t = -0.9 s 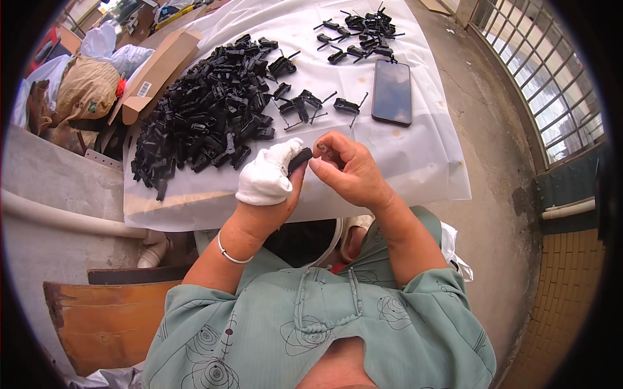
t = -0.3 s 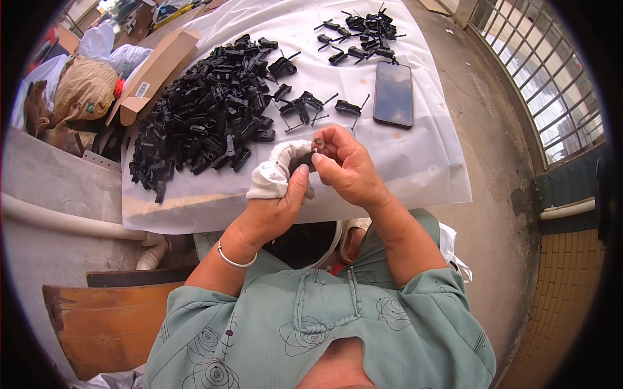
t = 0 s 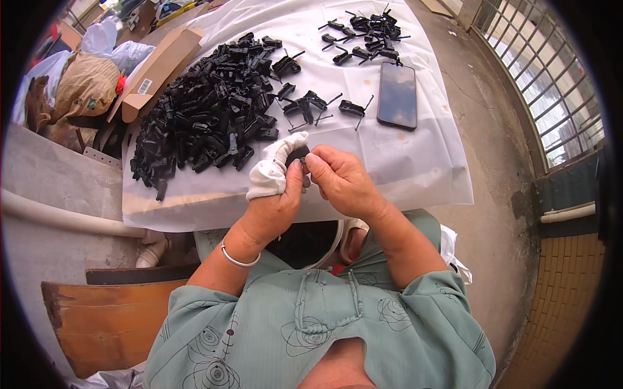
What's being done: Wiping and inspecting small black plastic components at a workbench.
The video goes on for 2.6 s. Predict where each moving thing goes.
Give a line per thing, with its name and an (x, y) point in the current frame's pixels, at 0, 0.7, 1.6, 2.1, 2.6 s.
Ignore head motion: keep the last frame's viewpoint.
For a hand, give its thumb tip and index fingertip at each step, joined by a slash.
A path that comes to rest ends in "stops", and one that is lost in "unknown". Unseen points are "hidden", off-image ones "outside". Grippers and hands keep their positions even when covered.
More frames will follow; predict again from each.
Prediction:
black plastic component with thin stems: (351, 108) (351, 108) (336, 140) (326, 151) (317, 158)
left hand: (300, 165)/(304, 143) (292, 160)/(299, 140) (310, 164)/(306, 140) (322, 162)/(326, 144) (319, 169)/(321, 151)
right hand: (308, 158)/(306, 173) (304, 146)/(304, 161) (358, 151)/(360, 145) (326, 165)/(340, 167) (323, 158)/(328, 173)

